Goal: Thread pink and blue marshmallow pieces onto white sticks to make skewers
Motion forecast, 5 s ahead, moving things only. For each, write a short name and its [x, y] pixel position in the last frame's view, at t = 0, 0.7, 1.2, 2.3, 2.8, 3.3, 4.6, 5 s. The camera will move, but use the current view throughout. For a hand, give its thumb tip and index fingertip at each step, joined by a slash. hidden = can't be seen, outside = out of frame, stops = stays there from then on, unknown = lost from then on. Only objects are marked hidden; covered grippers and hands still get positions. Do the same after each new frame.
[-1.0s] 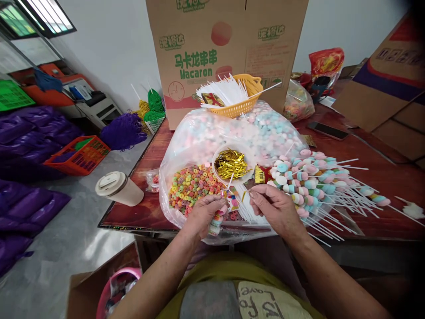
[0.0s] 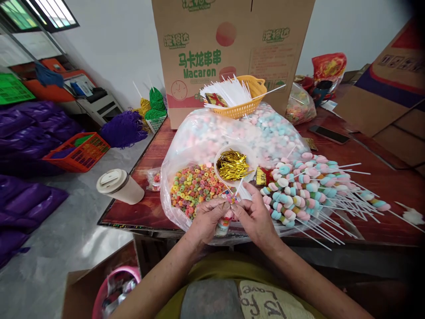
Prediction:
wrapped marshmallow skewer: [226, 217] [225, 217] [202, 200] hidden hidden hidden hidden hidden
clear printed candy wrapper: hidden hidden hidden [229, 202] [225, 204] [231, 209] [230, 207] [237, 209]
crumpled white tissue: [412, 215] [412, 215] [412, 215] [412, 215] [416, 214] [418, 206] stops
left hand: [229, 203]/[229, 214] [229, 198]/[219, 195] [171, 183]/[205, 198] [227, 203]/[222, 196] [220, 196]/[219, 194] [235, 201]/[227, 212] [238, 213]/[238, 222] [234, 214]/[240, 212]
right hand: [234, 204]/[232, 191] [236, 202]/[238, 212] [215, 210]/[221, 220] unknown

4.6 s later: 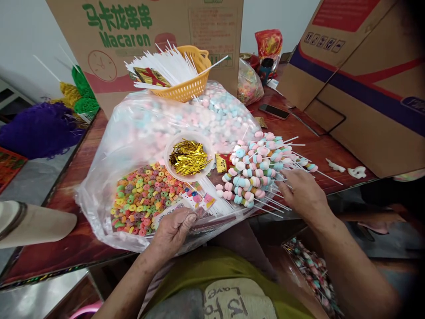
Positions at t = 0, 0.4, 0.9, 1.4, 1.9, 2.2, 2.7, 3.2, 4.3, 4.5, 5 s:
pink and blue marshmallow skewer: hidden [271, 175] [239, 211] [239, 204] [238, 201] [239, 209] [238, 204] [240, 200] [242, 206] stops
clear printed candy wrapper: [186, 211] [193, 212] [190, 219] [193, 214] [195, 214] [195, 214] [195, 215] stops
left hand: [194, 216]/[198, 224] [189, 220]/[198, 214] [184, 218]/[190, 212] [184, 217]/[193, 215] [187, 220]/[198, 220] [186, 219]/[193, 222] [187, 220]/[198, 219] [188, 221]/[196, 218] [185, 223]/[194, 219] [185, 222]/[196, 217] [188, 224]/[198, 221]
right hand: [274, 183]/[274, 180] [288, 188]/[280, 186] [278, 211]/[262, 210] [276, 212]/[264, 208] [276, 213]/[266, 208] [280, 218]/[268, 215] [278, 216]/[267, 211] [276, 215]/[265, 210] [273, 219]/[265, 216] [272, 220]/[264, 215] [277, 217]/[267, 214]

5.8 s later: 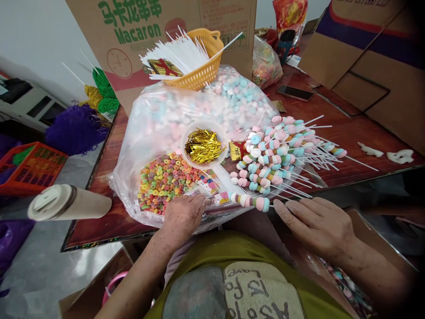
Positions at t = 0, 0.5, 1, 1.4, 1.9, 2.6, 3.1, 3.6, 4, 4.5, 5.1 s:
pink and blue marshmallow skewer: [244, 201] [244, 206] [243, 209] [232, 211] [231, 218] [234, 213] [223, 208] [219, 217] [216, 217] [217, 205] [218, 215]
clear printed candy wrapper: [211, 200] [211, 205] [215, 211] [217, 213] [222, 223] [217, 215] [214, 210] [214, 220] [209, 222] [209, 207] [209, 218]
left hand: [205, 202]/[202, 201] [205, 204]/[203, 207] [210, 208]/[213, 210] [227, 231]/[221, 214] [230, 252]/[221, 233] [245, 235]/[239, 206] [213, 227]/[213, 220] [227, 249]/[218, 229] [215, 258]/[231, 232] [206, 218]/[206, 209] [211, 242]/[208, 231]
right hand: [287, 212]/[276, 206] [287, 211]/[277, 208] [283, 210]/[274, 207] [269, 209]/[261, 212] [266, 208]/[259, 208] [250, 211]/[247, 214] [256, 201]/[254, 205] [239, 214]/[239, 215] [237, 210]/[238, 211] [245, 198]/[246, 202] [250, 211]/[245, 211]

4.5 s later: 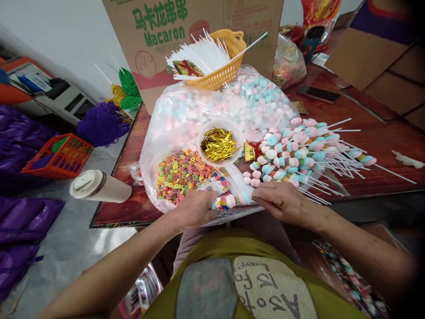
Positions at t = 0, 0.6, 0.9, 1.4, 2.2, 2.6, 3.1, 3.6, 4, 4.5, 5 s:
pink and blue marshmallow skewer: [229, 201] [230, 210] [226, 209] [227, 202] [226, 213] [225, 215] [224, 204] [228, 201] [231, 201] [229, 200] [232, 208]
clear printed candy wrapper: [221, 202] [221, 212] [220, 208] [219, 199] [219, 210] [220, 215] [216, 205] [220, 200] stops
left hand: [217, 212]/[217, 204] [222, 234]/[219, 223] [228, 225]/[224, 214] [220, 202]/[210, 197] [226, 228]/[222, 214] [232, 239]/[225, 223] [213, 229]/[220, 210] [220, 207]/[211, 198] [225, 208]/[214, 196] [230, 210]/[221, 198] [247, 229]/[246, 203]
right hand: [258, 196]/[258, 201] [264, 208]/[258, 208] [256, 212]/[252, 214] [259, 213]/[256, 218] [255, 223]/[252, 223] [248, 223]/[249, 225] [258, 203]/[252, 204] [260, 203]/[258, 208] [260, 202]/[264, 209] [259, 204]/[260, 209] [250, 207]/[247, 209]

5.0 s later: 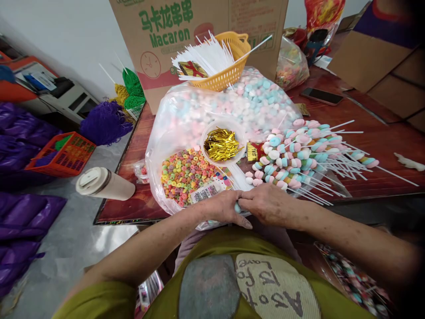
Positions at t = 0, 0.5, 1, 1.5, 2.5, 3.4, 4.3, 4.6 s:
pink and blue marshmallow skewer: [236, 207] [231, 199] [233, 201] [234, 201] [235, 206] [231, 208] [228, 200] [231, 196]
clear printed candy wrapper: [225, 199] [225, 200] [225, 202] [226, 203] [233, 206] [230, 208] [224, 200] [226, 196]
left hand: [251, 228]/[249, 203] [223, 216]/[224, 209] [223, 224]/[226, 211] [228, 222]/[235, 213] [248, 230]/[246, 209] [236, 222]/[229, 218] [232, 207]/[221, 201] [230, 209]/[224, 190]
right hand: [253, 206]/[250, 209] [259, 195]/[260, 202] [265, 194]/[260, 197] [267, 196]/[264, 201] [252, 211]/[250, 212] [247, 209]/[245, 212] [258, 203]/[257, 208] [259, 198]/[257, 203]

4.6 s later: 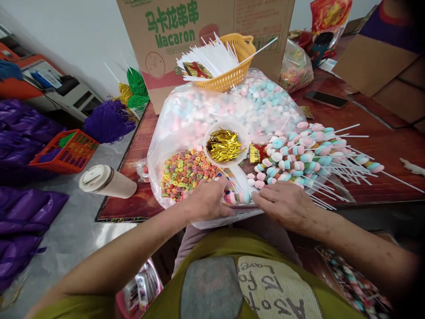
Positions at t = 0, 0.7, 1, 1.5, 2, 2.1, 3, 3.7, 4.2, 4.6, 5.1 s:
pink and blue marshmallow skewer: [232, 198] [239, 199] [238, 208] [229, 213] [231, 207] [230, 205] [219, 209] [210, 218] [224, 208] [195, 199] [208, 201]
clear printed candy wrapper: [228, 198] [230, 197] [233, 208] [225, 214] [230, 207] [226, 208] [219, 209] [210, 218] [224, 208] [195, 199] [208, 201]
left hand: [231, 210]/[226, 192] [230, 207]/[217, 193] [245, 228]/[240, 214] [230, 234]/[233, 220] [244, 225]/[245, 210] [241, 220]/[245, 198] [225, 188]/[228, 206] [222, 201]/[220, 210] [222, 212]/[221, 214] [201, 186]/[201, 191] [213, 184]/[213, 187]
right hand: [261, 200]/[259, 205] [276, 203]/[273, 210] [270, 207]/[267, 213] [255, 207]/[251, 208] [248, 207]/[245, 210] [248, 204]/[245, 207] [226, 194]/[228, 200] [238, 183]/[230, 182] [228, 213]/[229, 221] [228, 152]/[229, 157] [218, 186]/[218, 192]

